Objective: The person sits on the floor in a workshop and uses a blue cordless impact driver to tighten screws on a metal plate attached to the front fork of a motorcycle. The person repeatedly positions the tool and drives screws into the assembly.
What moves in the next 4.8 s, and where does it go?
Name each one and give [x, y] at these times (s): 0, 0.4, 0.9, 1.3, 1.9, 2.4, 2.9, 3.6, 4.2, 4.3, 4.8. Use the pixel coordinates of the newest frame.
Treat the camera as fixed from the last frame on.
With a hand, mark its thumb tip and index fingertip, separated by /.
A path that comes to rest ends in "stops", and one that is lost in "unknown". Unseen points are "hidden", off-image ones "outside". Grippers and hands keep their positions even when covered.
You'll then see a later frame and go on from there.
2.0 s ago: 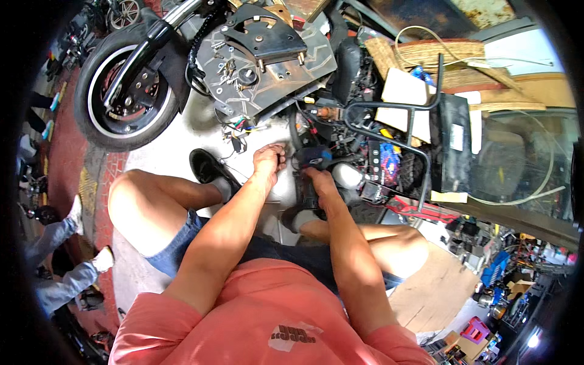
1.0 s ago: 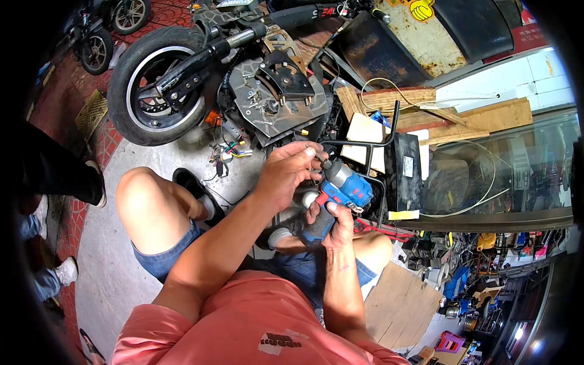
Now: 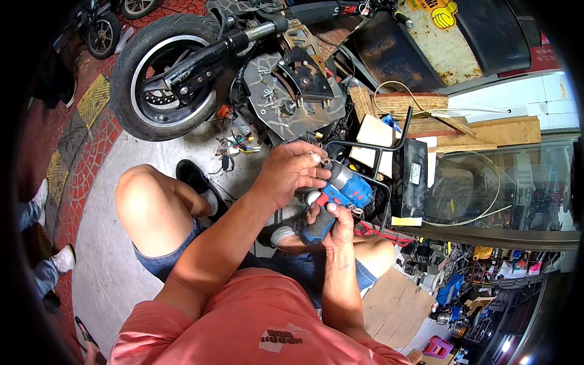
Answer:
blue cordless impact driver: [342, 191] [339, 189] [340, 191] [354, 194] [383, 159] [284, 191] [284, 188] [322, 171] [265, 182] [255, 190] [290, 180]
small metal screw: hidden hidden hidden hidden hidden hidden hidden [277, 170] [262, 168] [259, 167] [249, 165]
left hand: [317, 157]/[322, 156] [312, 156]/[320, 154] [318, 156]/[322, 158] [317, 153]/[322, 158] [283, 167]/[284, 170] [273, 119]/[270, 113] [273, 108]/[268, 105] [265, 173]/[272, 171] [262, 172]/[268, 169] [257, 176]/[263, 174] [240, 158]/[245, 162]
right hand: [331, 205]/[320, 199] [329, 202]/[318, 197] [330, 204]/[320, 196] [336, 205]/[335, 195] [368, 169]/[374, 160] [297, 199]/[299, 185] [297, 198]/[298, 181] [318, 195]/[314, 187] [277, 194]/[280, 187] [266, 202]/[270, 192] [281, 197]/[277, 194]

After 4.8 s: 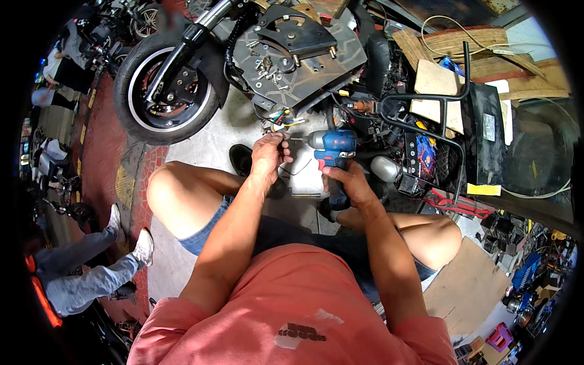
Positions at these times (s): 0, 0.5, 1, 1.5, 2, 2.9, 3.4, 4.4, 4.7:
blue cordless impact driver: [335, 148] [342, 148] [350, 146] [363, 141] [361, 132] [428, 135] [537, 108] [395, 28] [392, 45]
small metal screw: [291, 139] [299, 142] [315, 141] hidden hidden hidden hidden hidden hidden
left hand: [279, 133]/[287, 136] [294, 136]/[297, 146] [311, 141]/[308, 140] [293, 84]/[294, 72] [287, 69]/[281, 62] [299, 69]/[289, 65] [359, 142]/[364, 141] [355, 92]/[355, 90] [323, 81]/[322, 80]
right hand: [325, 169]/[323, 166] [332, 172]/[333, 163] [332, 163]/[336, 163] [351, 149]/[346, 153] [347, 142]/[343, 143] [411, 133]/[398, 131] [533, 120]/[509, 100] [383, 45]/[387, 49] [388, 66]/[390, 68]

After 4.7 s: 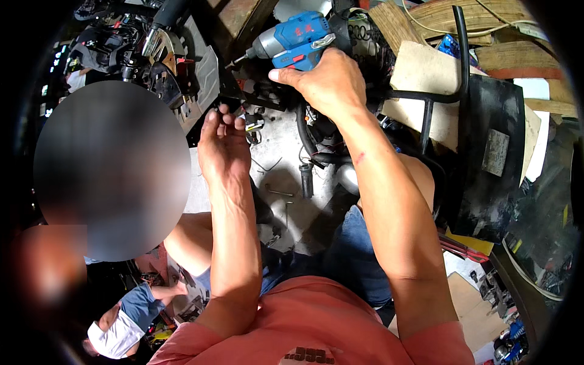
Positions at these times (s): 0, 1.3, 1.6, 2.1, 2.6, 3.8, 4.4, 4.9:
blue cordless impact driver: [297, 41] [270, 54] [274, 51] [311, 47] [285, 50] [281, 47] [294, 49] [340, 25]
left hand: [210, 115]/[213, 111] [214, 99]/[217, 97] [217, 95]/[221, 94] [239, 85]/[244, 84] [223, 93]/[225, 90] [225, 98]/[222, 89] [183, 141]/[186, 136] [162, 105]/[161, 101]
right hand: [278, 77]/[307, 70] [268, 87]/[298, 63] [271, 86]/[302, 62] [292, 78]/[314, 60] [277, 77]/[293, 58] [278, 80]/[301, 57] [280, 78]/[285, 59] [328, 34]/[329, 42]

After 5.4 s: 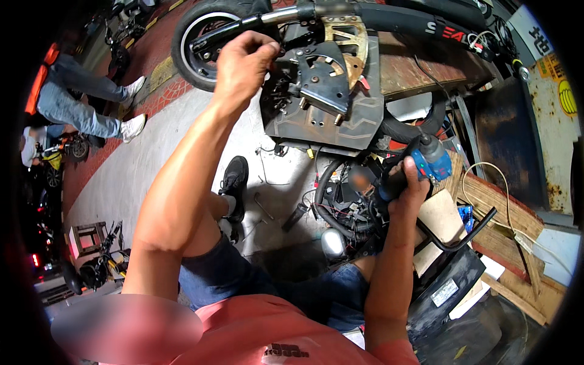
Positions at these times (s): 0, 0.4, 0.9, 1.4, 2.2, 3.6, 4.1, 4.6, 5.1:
blue cordless impact driver: [427, 164] [409, 163] [409, 173] [401, 172] [392, 131] [414, 138] [411, 137] [409, 137] [403, 134]
small metal screw: [279, 49] [346, 159] [356, 162] [354, 162] [364, 106] hidden hidden hidden hidden
left hand: [275, 46]/[277, 47] [341, 149]/[348, 153] [353, 151]/[357, 157] [352, 153]/[355, 152] [217, 50]/[230, 54] [288, 79]/[291, 72] [298, 80]/[296, 74] [301, 78]/[297, 72] [264, 60]/[266, 61]
right hand: [406, 160]/[408, 160] [375, 174]/[389, 157] [375, 185]/[387, 170] [368, 187]/[384, 172] [371, 141]/[375, 148] [386, 145]/[395, 144] [384, 146]/[401, 157] [383, 147]/[396, 146] [377, 143]/[391, 151]

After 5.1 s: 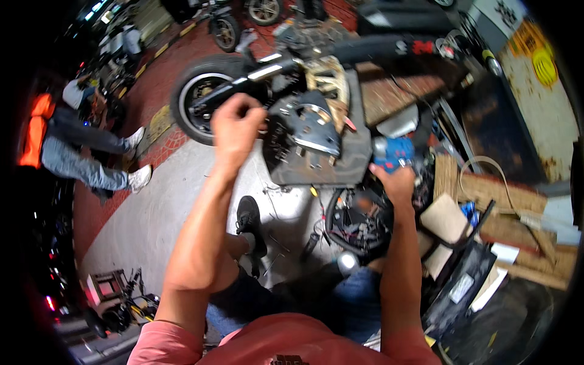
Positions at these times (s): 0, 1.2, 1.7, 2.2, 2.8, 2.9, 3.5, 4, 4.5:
blue cordless impact driver: [393, 153] [377, 145] [375, 143] [375, 142] [373, 142] [374, 143] stops
left hand: [257, 115]/[260, 116] [338, 184]/[327, 170] [348, 185]/[335, 165] [344, 182]/[329, 162] [346, 181]/[332, 159] [345, 180]/[331, 158] [341, 177]/[327, 164] [349, 179]/[330, 169] [347, 177]/[317, 192]
right hand: [371, 167]/[386, 171] [365, 168]/[379, 163] [363, 167]/[379, 160] [363, 168]/[377, 161] [362, 166]/[374, 161] [362, 166]/[374, 161] [363, 167]/[375, 164] stops

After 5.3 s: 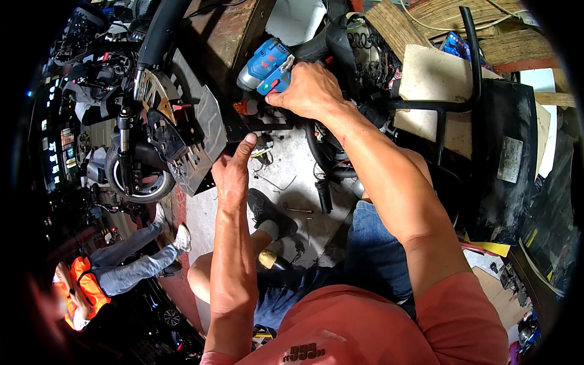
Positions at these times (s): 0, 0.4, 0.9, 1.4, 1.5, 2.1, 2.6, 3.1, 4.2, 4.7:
blue cordless impact driver: [267, 68] [270, 66] [289, 61] [304, 50] [305, 52] [319, 48] [352, 44] [322, 45] [301, 106] [280, 99]
small metal screw: hidden hidden hidden hidden hidden hidden hidden hidden [240, 166] [215, 141]
left hand: [248, 135]/[239, 156] [253, 133]/[243, 158] [270, 128]/[258, 130] [203, 195]/[196, 185] [170, 185]/[166, 177] [172, 158]/[170, 150] [177, 142]/[178, 140] [168, 181]/[164, 174] [227, 167]/[244, 159] [190, 160]/[225, 146]
right hand: [276, 102]/[296, 83] [278, 96]/[297, 84] [284, 91]/[300, 80] [297, 81]/[302, 57] [296, 86]/[300, 66] [302, 77]/[312, 48] [334, 44]/[344, 54] [311, 66]/[318, 64] [290, 151]/[288, 110] [270, 141]/[274, 120]

